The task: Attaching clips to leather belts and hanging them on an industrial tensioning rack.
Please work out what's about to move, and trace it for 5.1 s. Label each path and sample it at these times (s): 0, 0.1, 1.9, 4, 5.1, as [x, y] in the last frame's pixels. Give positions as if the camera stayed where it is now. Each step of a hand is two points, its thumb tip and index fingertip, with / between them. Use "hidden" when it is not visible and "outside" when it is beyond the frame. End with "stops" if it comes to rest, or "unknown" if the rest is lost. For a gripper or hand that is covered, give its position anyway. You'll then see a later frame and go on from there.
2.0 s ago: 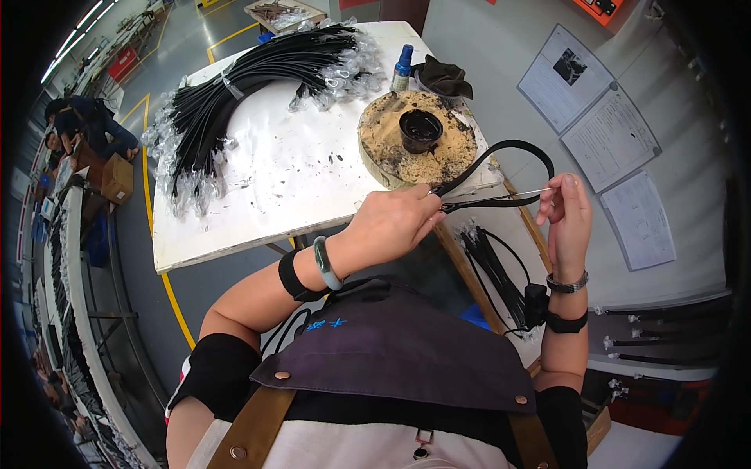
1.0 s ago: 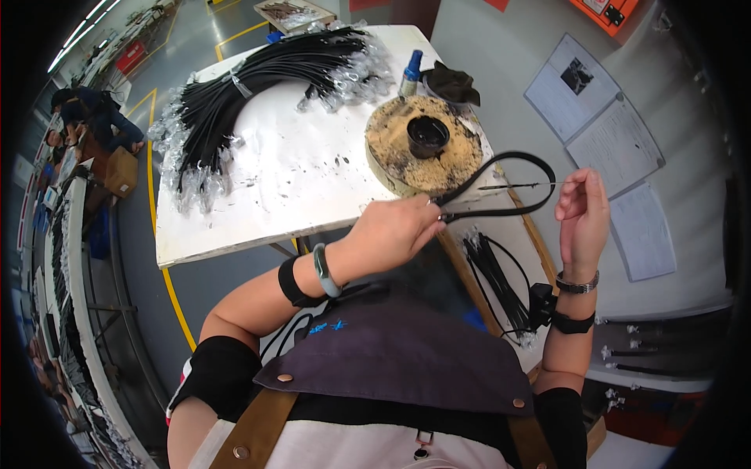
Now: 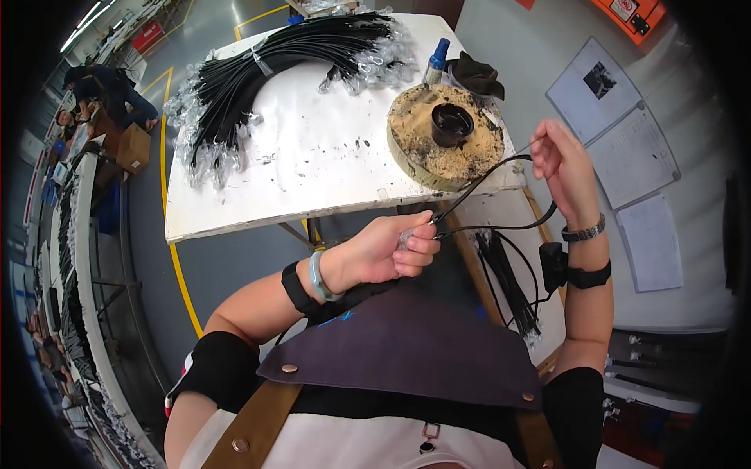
black leather strap with clips: [526, 157] [522, 158] hidden [546, 159] [543, 159]
thin metal applicator rod: [499, 168] [495, 176] [497, 182] [503, 210] [509, 208]
right hand: [553, 122]/[538, 134] [551, 128]/[535, 143] [552, 138]/[535, 151] [555, 185]/[537, 194] [558, 187]/[541, 195]

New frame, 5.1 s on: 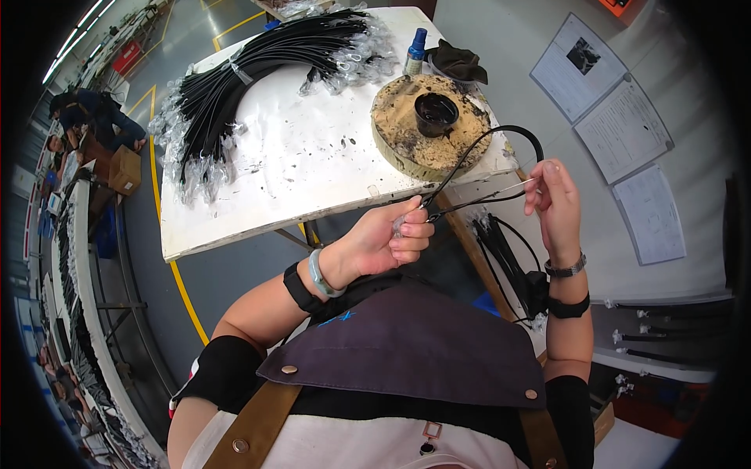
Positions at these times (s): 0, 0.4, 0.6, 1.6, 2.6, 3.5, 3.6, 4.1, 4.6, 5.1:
black leather strap with clips: [532, 137] [530, 134] [533, 151] [584, 270] [663, 258] [690, 255] [692, 257] [699, 256] [698, 261] hidden
thin metal applicator rod: [502, 190] [503, 185] [508, 140] hidden hidden hidden hidden hidden hidden hidden
left hand: [419, 198]/[402, 221] [418, 194]/[401, 217] [413, 197]/[397, 222] [450, 267]/[448, 252] [684, 235]/[683, 235] [724, 249]/[721, 245] [725, 249]/[723, 245] unknown
right hand: [550, 165]/[533, 174] [553, 160]/[535, 168] [574, 128]/[554, 129] [516, 247]/[513, 240] [689, 247]/[681, 236] unknown

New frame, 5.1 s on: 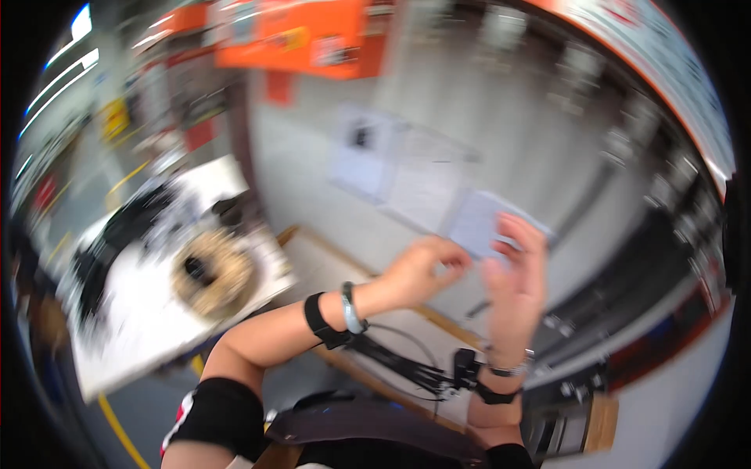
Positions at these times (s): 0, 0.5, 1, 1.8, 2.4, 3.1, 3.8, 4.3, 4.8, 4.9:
left hand: [457, 272]/[463, 266] [94, 280]/[95, 278] [129, 333]/[130, 332] [118, 340]/[119, 340] stops
right hand: [488, 259]/[504, 221] [346, 256]/[339, 256] [286, 70]/[294, 60] [279, 23]/[281, 20] [281, 26]/[283, 20] [280, 26]/[283, 20] [280, 29]/[283, 20] [276, 32]/[283, 21] [283, 21]/[286, 16] [276, 27]/[279, 18]

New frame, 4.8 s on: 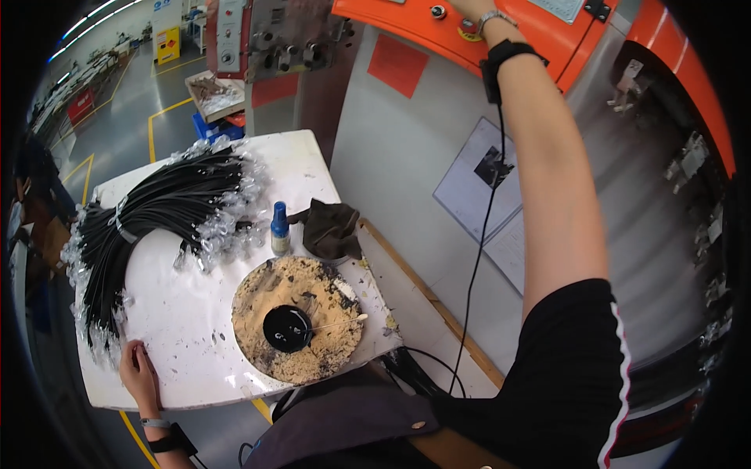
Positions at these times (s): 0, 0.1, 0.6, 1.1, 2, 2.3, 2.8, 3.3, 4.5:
black leather strap with clips: hidden hidden hidden hidden [44, 227] hidden [210, 437] [378, 436] [499, 324]
left hand: [137, 349]/[138, 347] [136, 351]/[137, 349] [88, 296]/[88, 291] [119, 230]/[117, 226] [33, 241]/[33, 243] unknown
right hand: outside outside [514, 227]/[514, 226] [468, 358]/[463, 363] [399, 369]/[396, 371] [245, 420]/[236, 408] [290, 467]/[252, 461] [467, 430]/[445, 428] [513, 344]/[510, 318]

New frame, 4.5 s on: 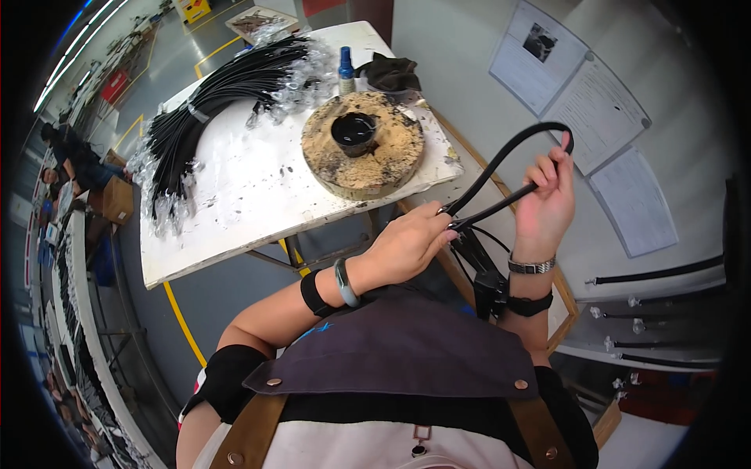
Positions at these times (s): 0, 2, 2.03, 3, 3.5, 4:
black leather strap with clips: [552, 125] [459, 145] [459, 145] [458, 152] stops
thin metal applicator rod: [399, 108] [428, 164] [428, 164] [431, 169] stops
left hand: [451, 237]/[439, 234] [377, 223]/[364, 219] stops
right hand: [569, 157]/[564, 136] [498, 118]/[481, 133] [498, 119]/[481, 134] [493, 128]/[477, 142] [499, 126]/[483, 141] [497, 123]/[481, 139]

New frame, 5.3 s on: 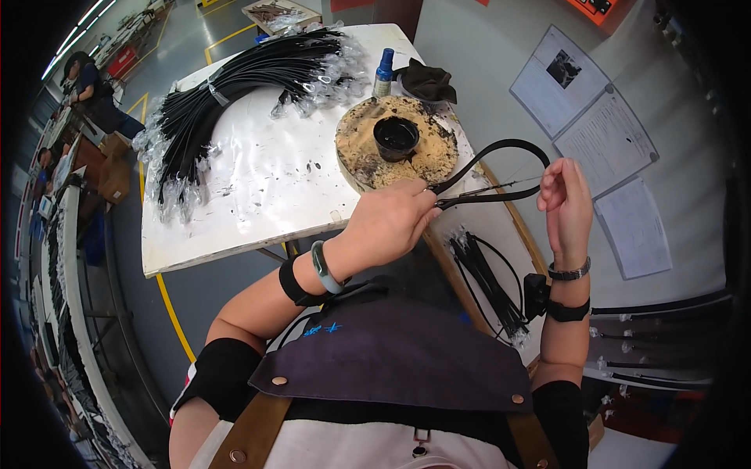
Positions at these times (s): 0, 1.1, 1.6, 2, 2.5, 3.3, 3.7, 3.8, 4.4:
black leather strap with clips: [540, 152] [536, 152] [535, 162] [534, 169] [483, 196] [492, 167] [484, 172] stops
thin metal applicator rod: [505, 185] [499, 192] [500, 181] [502, 171] [430, 117] [464, 183] [463, 188] [462, 187] [468, 184]

